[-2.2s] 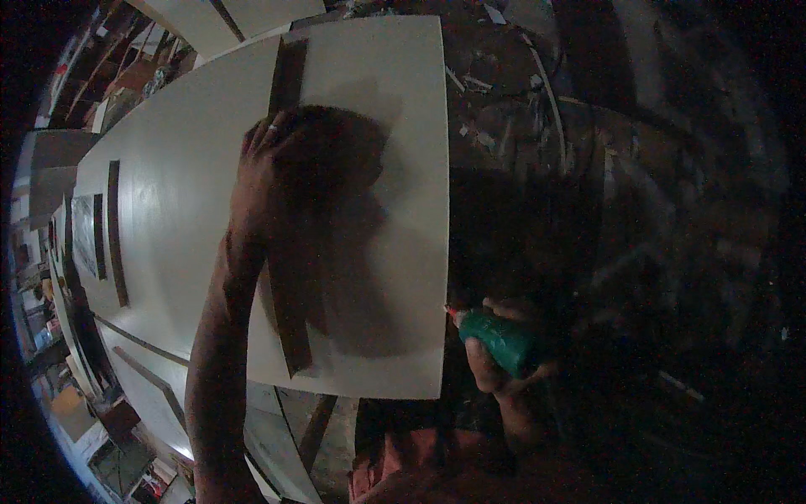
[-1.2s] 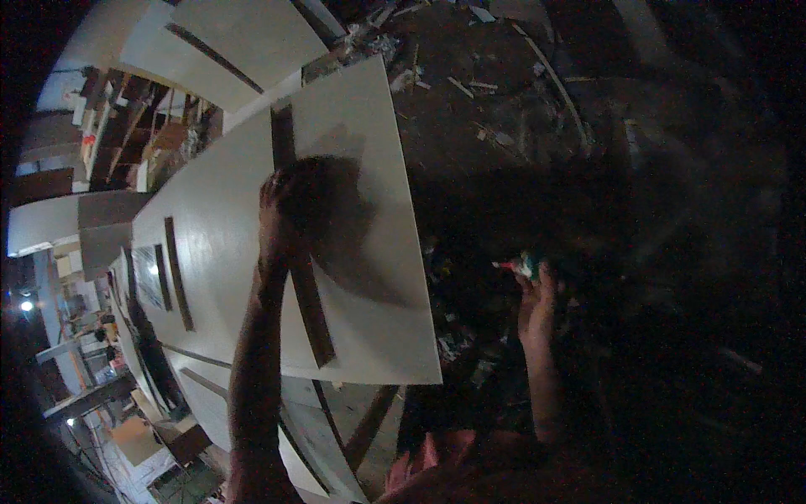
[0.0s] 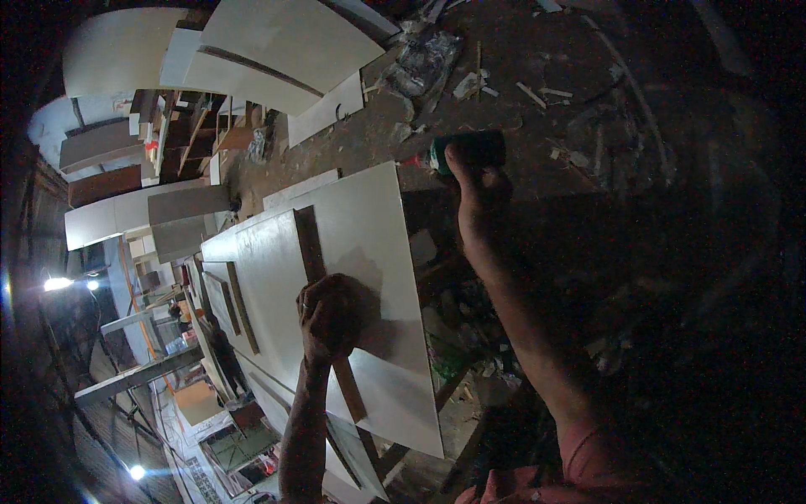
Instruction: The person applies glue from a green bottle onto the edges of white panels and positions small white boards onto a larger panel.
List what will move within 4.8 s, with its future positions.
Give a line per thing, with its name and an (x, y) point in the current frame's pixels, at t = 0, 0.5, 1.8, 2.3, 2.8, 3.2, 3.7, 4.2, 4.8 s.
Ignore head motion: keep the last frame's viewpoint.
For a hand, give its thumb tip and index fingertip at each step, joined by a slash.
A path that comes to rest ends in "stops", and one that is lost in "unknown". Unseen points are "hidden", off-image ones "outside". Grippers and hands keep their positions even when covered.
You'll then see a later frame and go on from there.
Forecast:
green glue bottle with red nozzle: (462, 151) (475, 210) (482, 325) (358, 373) (330, 402) (332, 400) (339, 410) (346, 417) (332, 412)
wide cream panel: (273, 393) (273, 393) (273, 393) (273, 393) (273, 393) (304, 426) (294, 428) (318, 422) (318, 411)
small stained white square board: (273, 405) (273, 405) (273, 405) (273, 405) (273, 405) (273, 405) (277, 395) (302, 392) (301, 383)
left hand: (355, 313)/(348, 299) (352, 311)/(348, 294) (359, 440)/(354, 437) (319, 432)/(312, 430) (345, 451)/(351, 451) (350, 449)/(359, 446) (349, 451)/(357, 452) (366, 458)/(372, 460) (351, 452)/(359, 451)
right hand: (455, 150)/(461, 147) (463, 214)/(464, 206) (485, 312)/(467, 314) (344, 364)/(357, 371) (322, 402)/(331, 397) (324, 399)/(334, 397) (332, 412)/(343, 404) (340, 420)/(349, 411) (327, 416)/(335, 409)

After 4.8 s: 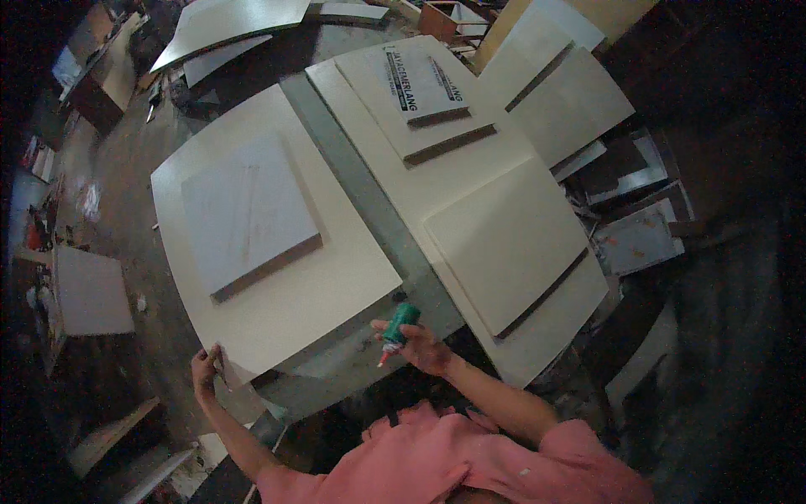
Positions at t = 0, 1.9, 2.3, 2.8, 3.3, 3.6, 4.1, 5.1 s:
green glue bottle with red nozzle: (399, 326) (506, 214) (414, 74) (347, 40) (335, 42) (338, 43) (341, 47) (358, 68)
wide cream panel: (277, 280) (281, 152) stops
left hand: (215, 346)/(216, 349) (333, 176)/(326, 153) (349, 157)/(350, 149) (362, 164)/(358, 157) stops
right hand: (405, 329)/(384, 321) (500, 220)/(508, 203) (407, 80)/(412, 78) (338, 51)/(347, 47) (327, 54)/(338, 46) (331, 54)/(340, 46) (333, 57)/(341, 47) (351, 76)/(357, 68)

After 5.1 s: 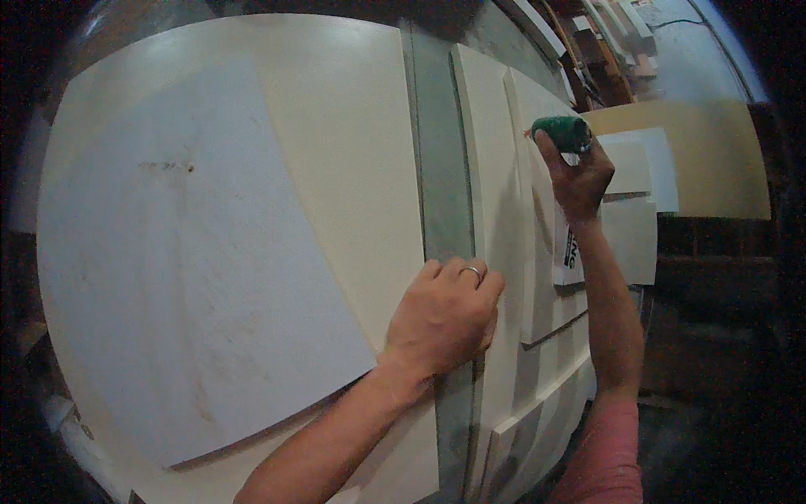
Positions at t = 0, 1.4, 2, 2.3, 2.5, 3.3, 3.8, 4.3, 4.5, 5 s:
green glue bottle with red nozzle: (560, 134) (563, 349) (599, 388) (622, 285) (597, 160) (503, 25) (498, 26) (497, 27) (503, 47) (521, 122)
left hand: (483, 308)/(486, 294) (478, 283)/(478, 273) (482, 282)/(482, 270) (481, 283)/(481, 278) (483, 285)/(487, 279) (496, 300)/(500, 291) (503, 299)/(505, 290) (505, 298)/(506, 286) (503, 296)/(503, 285) (500, 275)/(500, 267)
right hand: (541, 135)/(554, 128) (546, 345)/(567, 327) (596, 392)/(603, 370) (630, 283)/(617, 275) (595, 157)/(588, 150) (475, 34)/(494, 37) (470, 34)/(491, 33) (474, 34)/(495, 30) (477, 52)/(498, 47) (496, 125)/(515, 114)

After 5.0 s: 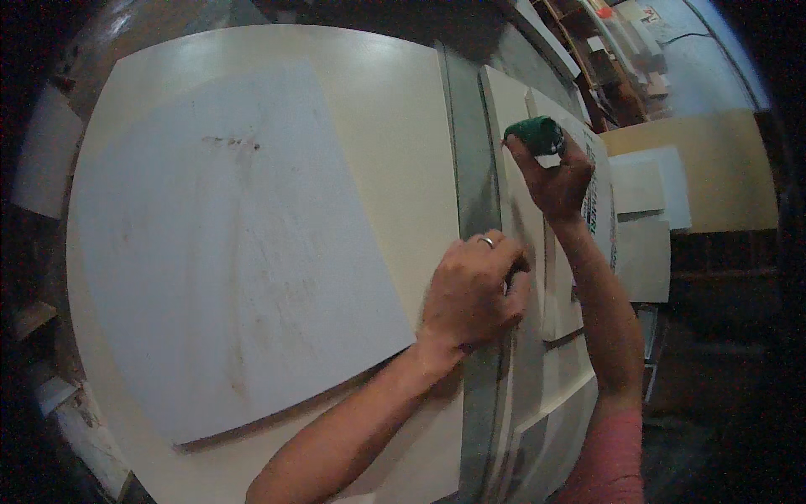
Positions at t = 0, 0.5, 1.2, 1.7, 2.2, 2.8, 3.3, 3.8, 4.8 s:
green glue bottle with red nozzle: (534, 136) (553, 218) (548, 356) (538, 416) (522, 470) (524, 496) (505, 482) (481, 491) hidden
left hand: (515, 273)/(515, 265) (508, 210)/(512, 208) (507, 200)/(508, 191) (506, 196)/(508, 187) (506, 183)/(501, 172) (511, 175)/(505, 161) (484, 134)/(484, 120) (452, 161)/(465, 130) (309, 404)/(308, 397)
right hand: (512, 139)/(529, 129) (533, 222)/(551, 206) (527, 354)/(551, 337) (520, 410)/(542, 398) (511, 465)/(525, 456) (521, 494)/(525, 487) (503, 481)/(506, 473) (483, 488)/(485, 481) outside/(485, 503)

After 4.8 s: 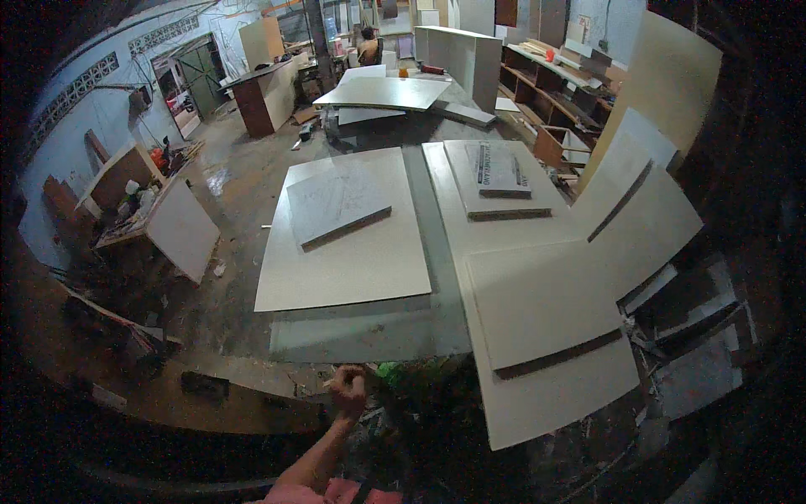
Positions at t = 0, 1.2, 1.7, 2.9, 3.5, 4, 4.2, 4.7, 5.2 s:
green glue bottle with red nozzle: hidden (571, 344) (548, 329) (454, 163) (451, 164) (454, 159) (453, 154) (500, 164) (671, 355)
left hand: (362, 367)/(363, 367) (359, 277)/(355, 268) (358, 283)/(355, 274) (355, 279)/(354, 269) (352, 280)/(352, 269) (352, 281)/(351, 269) (351, 279)/(350, 268) (355, 276)/(350, 268) (357, 272)/(354, 269)
right hand: (518, 490)/(534, 478) (584, 346)/(567, 344) (562, 323)/(538, 329) (450, 172)/(453, 165) (447, 173)/(450, 167) (449, 166)/(453, 161) (448, 162)/(453, 158) (497, 165)/(499, 168) (674, 349)/(663, 344)

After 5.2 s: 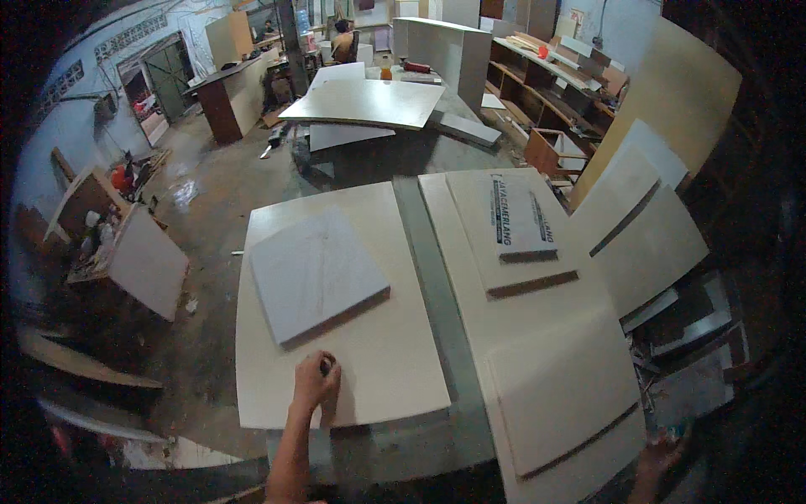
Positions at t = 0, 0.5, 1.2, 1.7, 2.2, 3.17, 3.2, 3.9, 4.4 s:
green glue bottle with red nozzle: (674, 433) (649, 479) outside (611, 482) (597, 411) (542, 363) (550, 366) (474, 251) (413, 167)
wide cream panel: (346, 334) (346, 334) (346, 334) (346, 334) (333, 342) (323, 340) stops
left hand: (337, 368)/(333, 362) (402, 462)/(398, 456) (320, 428)/(309, 417) (332, 411)/(319, 391) (284, 421)/(261, 407) (241, 421)/(240, 426) (232, 418)/(233, 424) (374, 344)/(375, 325) (374, 360)/(377, 336)
right hand: (677, 429)/(668, 421) outside outside (622, 484)/(608, 476) (609, 409)/(591, 402) (553, 364)/(530, 358) (558, 368)/(537, 362) (464, 255)/(477, 245) (401, 166)/(409, 172)

